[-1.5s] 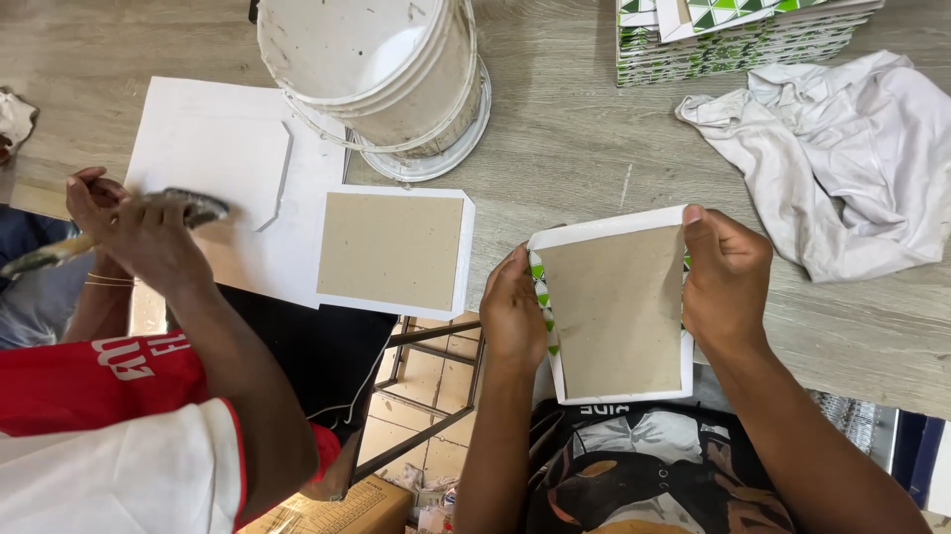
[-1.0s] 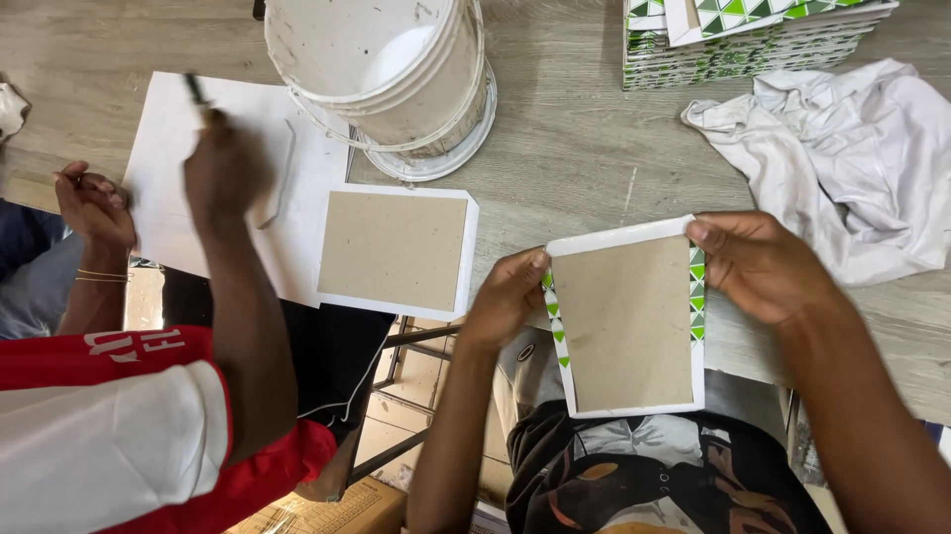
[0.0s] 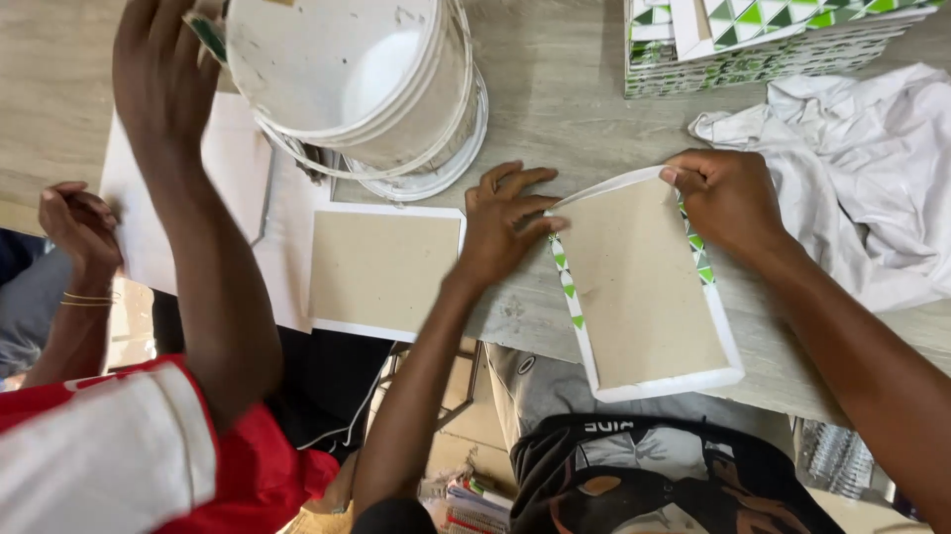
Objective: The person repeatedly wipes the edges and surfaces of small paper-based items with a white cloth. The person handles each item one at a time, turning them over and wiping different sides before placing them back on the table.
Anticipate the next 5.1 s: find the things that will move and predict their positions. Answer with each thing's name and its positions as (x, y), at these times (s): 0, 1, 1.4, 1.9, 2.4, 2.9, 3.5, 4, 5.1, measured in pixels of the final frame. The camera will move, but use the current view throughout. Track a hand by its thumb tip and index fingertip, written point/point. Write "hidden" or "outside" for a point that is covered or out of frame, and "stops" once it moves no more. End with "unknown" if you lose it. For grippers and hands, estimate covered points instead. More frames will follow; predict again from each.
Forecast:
cardboard cover with green-patterned paper edges: (642, 285) (625, 270) (611, 294) (579, 312) (575, 296) (562, 298) (560, 300) (569, 315) (582, 325)
white cloth: (847, 178) (847, 178) (847, 178) (803, 172) (778, 177) (750, 189) (751, 195) (827, 239) (751, 175)
left hand: (564, 226)/(560, 203) (597, 233)/(564, 170) (616, 240)/(645, 190) (607, 268)/(647, 262) (563, 252)/(594, 231) (577, 250)/(590, 248) (575, 247)/(587, 249) (570, 273)/(593, 252) (518, 381)/(509, 359)
right hand: (676, 170)/(659, 170) (672, 166)/(665, 162) (648, 249)/(656, 212) (677, 255)/(668, 237) (626, 238)/(622, 248) (592, 211)/(599, 221) (578, 213)/(601, 220) (703, 319)/(718, 330) (699, 241)/(701, 223)

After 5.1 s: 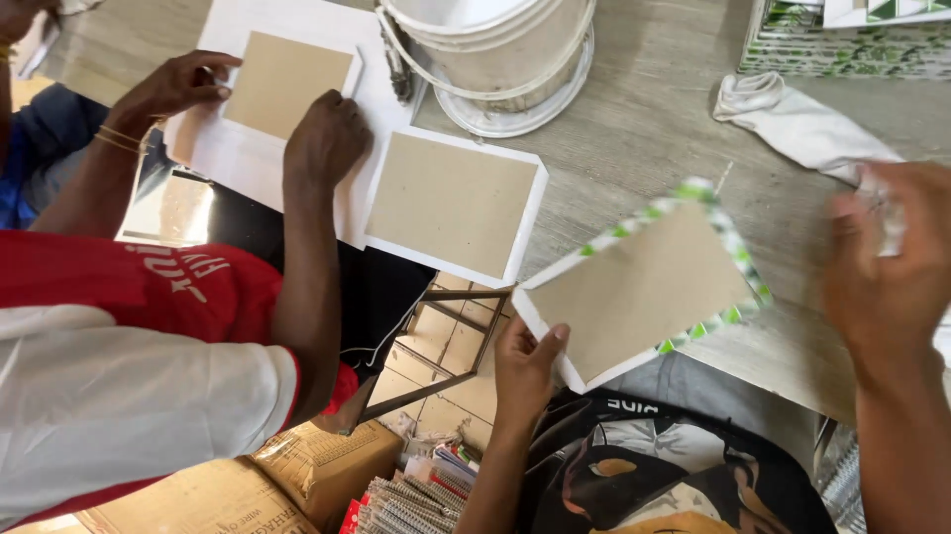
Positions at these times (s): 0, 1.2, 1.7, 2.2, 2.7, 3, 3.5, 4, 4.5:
cardboard cover with green-patterned paper edges: (642, 286) (678, 357) (667, 377) (672, 382) (668, 384) (665, 380) (676, 379) (693, 302) (681, 275)
white cloth: (862, 163) (911, 258) stops
left hand: (566, 327)/(558, 307) (585, 295)/(615, 283) (591, 301)/(589, 333) (596, 311)/(601, 339) (592, 311)/(597, 339) (584, 311)/(597, 317) (602, 308)/(599, 343) (657, 237)/(656, 209) (690, 226)/(730, 186)
right hand: (800, 210)/(804, 195) (778, 293)/(757, 333) (766, 312)/(767, 367) (763, 317)/(735, 332) (757, 323)/(731, 349) (764, 325)/(725, 353) (767, 326)/(767, 366) (770, 213)/(765, 239) (727, 235)/(763, 202)

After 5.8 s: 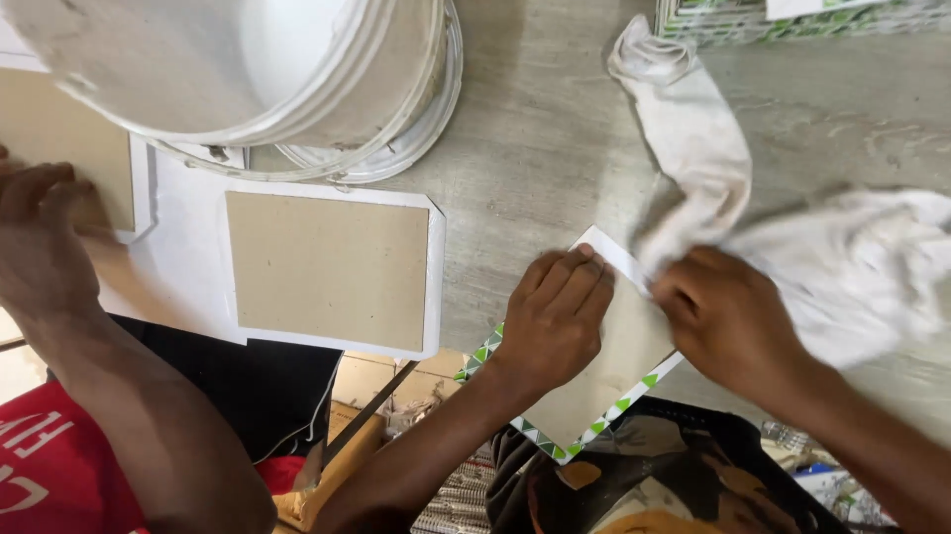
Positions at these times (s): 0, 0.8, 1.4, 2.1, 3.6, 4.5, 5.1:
cardboard cover with green-patterned paper edges: (580, 344) (594, 352) (572, 318) (600, 282) (604, 326) (636, 317) (656, 497)
white cloth: (788, 230) (832, 250) (915, 260) stops
left hand: (590, 284)/(613, 274) (547, 319)/(571, 282) (448, 398)/(479, 418) (710, 451)/(691, 494) (685, 437)/(680, 481) (630, 446)/(616, 465) (640, 499)/(623, 473)
right hand: (675, 296)/(669, 308) (781, 329)/(784, 317) (742, 378)/(733, 375) (768, 386)/(753, 456) (932, 336)/outside outside (742, 470)/(706, 444)

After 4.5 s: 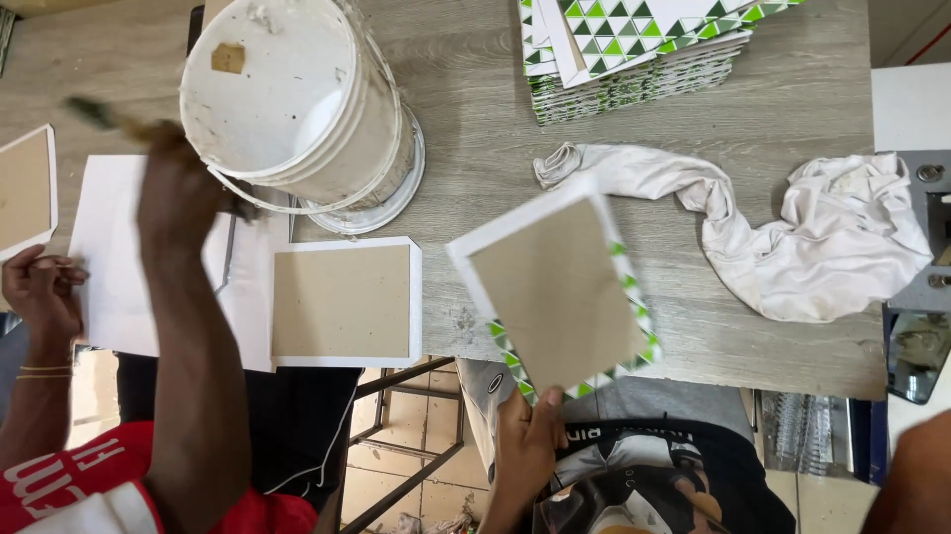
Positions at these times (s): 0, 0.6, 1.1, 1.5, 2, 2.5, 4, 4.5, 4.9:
cardboard cover with green-patterned paper edges: (553, 292) (591, 435) (591, 450) (579, 447) (583, 439) (613, 431) outside stops
cardboard cover with green-patterned paper edges: (343, 303) (343, 303) (343, 303) (343, 303) (343, 303) (343, 303) (359, 338) (567, 334) (572, 297)
left hand: (561, 391)/(561, 420) (572, 430)/(564, 421) (625, 413)/(600, 408) (573, 378)/(548, 409) (543, 385)/(521, 426) (535, 377)/(530, 425) (379, 390)/(354, 376) (489, 320)/(502, 300) (487, 263)/(500, 240)
right hand: (936, 374)/(909, 354) (611, 355)/(594, 353) (610, 382)/(607, 388) (610, 409)/(640, 425) (643, 413)/(654, 424) (696, 352)/(705, 408) (635, 196)/(633, 192) (568, 315)/(537, 265) (603, 278)/(610, 232)

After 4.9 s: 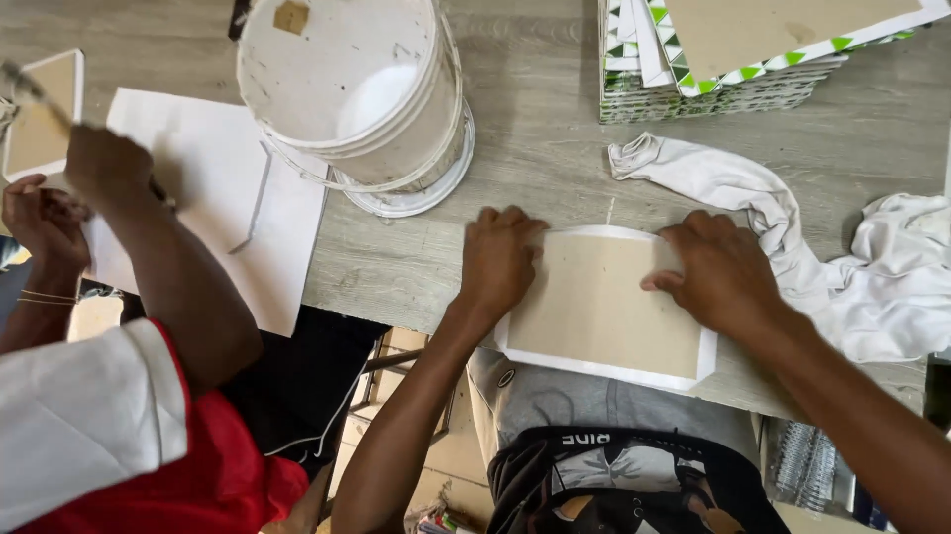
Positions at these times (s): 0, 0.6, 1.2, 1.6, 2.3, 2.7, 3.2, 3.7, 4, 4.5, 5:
cardboard cover with green-patterned paper edges: (606, 304) (606, 319) (585, 321) (584, 322) (579, 326) (571, 317) (575, 312) (586, 329) (598, 339) (576, 331) (580, 370)
white cloth: (825, 274) (842, 248) (742, 233) (751, 259) (739, 285) (702, 280) (684, 274) (803, 315) (831, 327) (804, 296) (804, 296)
left hand: (529, 257)/(546, 236) (607, 297)/(646, 271) (608, 295)/(619, 290) (593, 296)/(598, 260) (574, 300)/(573, 249) (570, 289)/(558, 248) (540, 282)/(552, 269) (541, 292)/(552, 270) (545, 366)/(550, 352) (550, 384)/(542, 364) (512, 352)/(533, 327)
right hand: (647, 290)/(660, 245) (753, 269)/(762, 242) (639, 288)/(638, 299) (637, 283)/(630, 291) (665, 308)/(655, 306) (590, 267)/(595, 274) (566, 252)/(567, 259) (704, 337)/(695, 337) (755, 315)/(741, 309) (653, 338)/(654, 306) (614, 349)/(610, 277)

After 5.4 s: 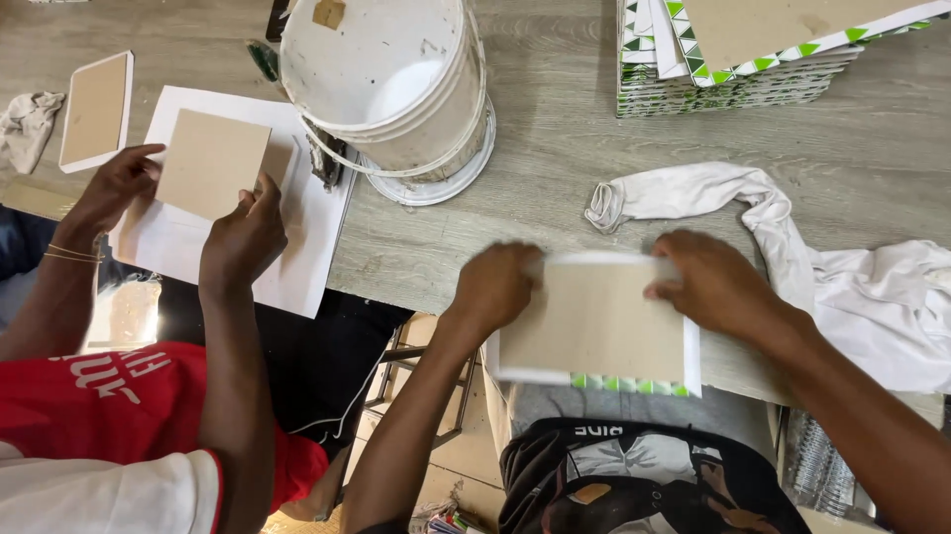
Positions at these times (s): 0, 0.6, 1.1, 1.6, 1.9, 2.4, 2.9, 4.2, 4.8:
cardboard cover with green-patterned paper edges: (594, 322) (593, 320) (588, 316) (584, 313) (580, 317) (570, 315) (560, 297) (579, 311) (603, 334)
white cloth: (825, 282) (825, 282) (660, 197) (662, 203) (641, 202) (626, 200) (664, 238) (746, 189) (746, 189)
left hand: (532, 281)/(543, 260) (591, 286)/(623, 257) (595, 281)/(617, 273) (579, 271)/(578, 232) (567, 273)/(570, 244) (547, 282)/(558, 265) (528, 267)/(544, 262) (509, 335)/(502, 327) (497, 288)/(509, 316)
right hand: (660, 293)/(658, 258) (724, 351)/(747, 308) (646, 285)/(625, 278) (672, 295)/(677, 305) (617, 279)/(619, 280) (611, 279)/(612, 271) (677, 302)/(688, 307) (614, 224)/(600, 205) (687, 234)/(664, 230)

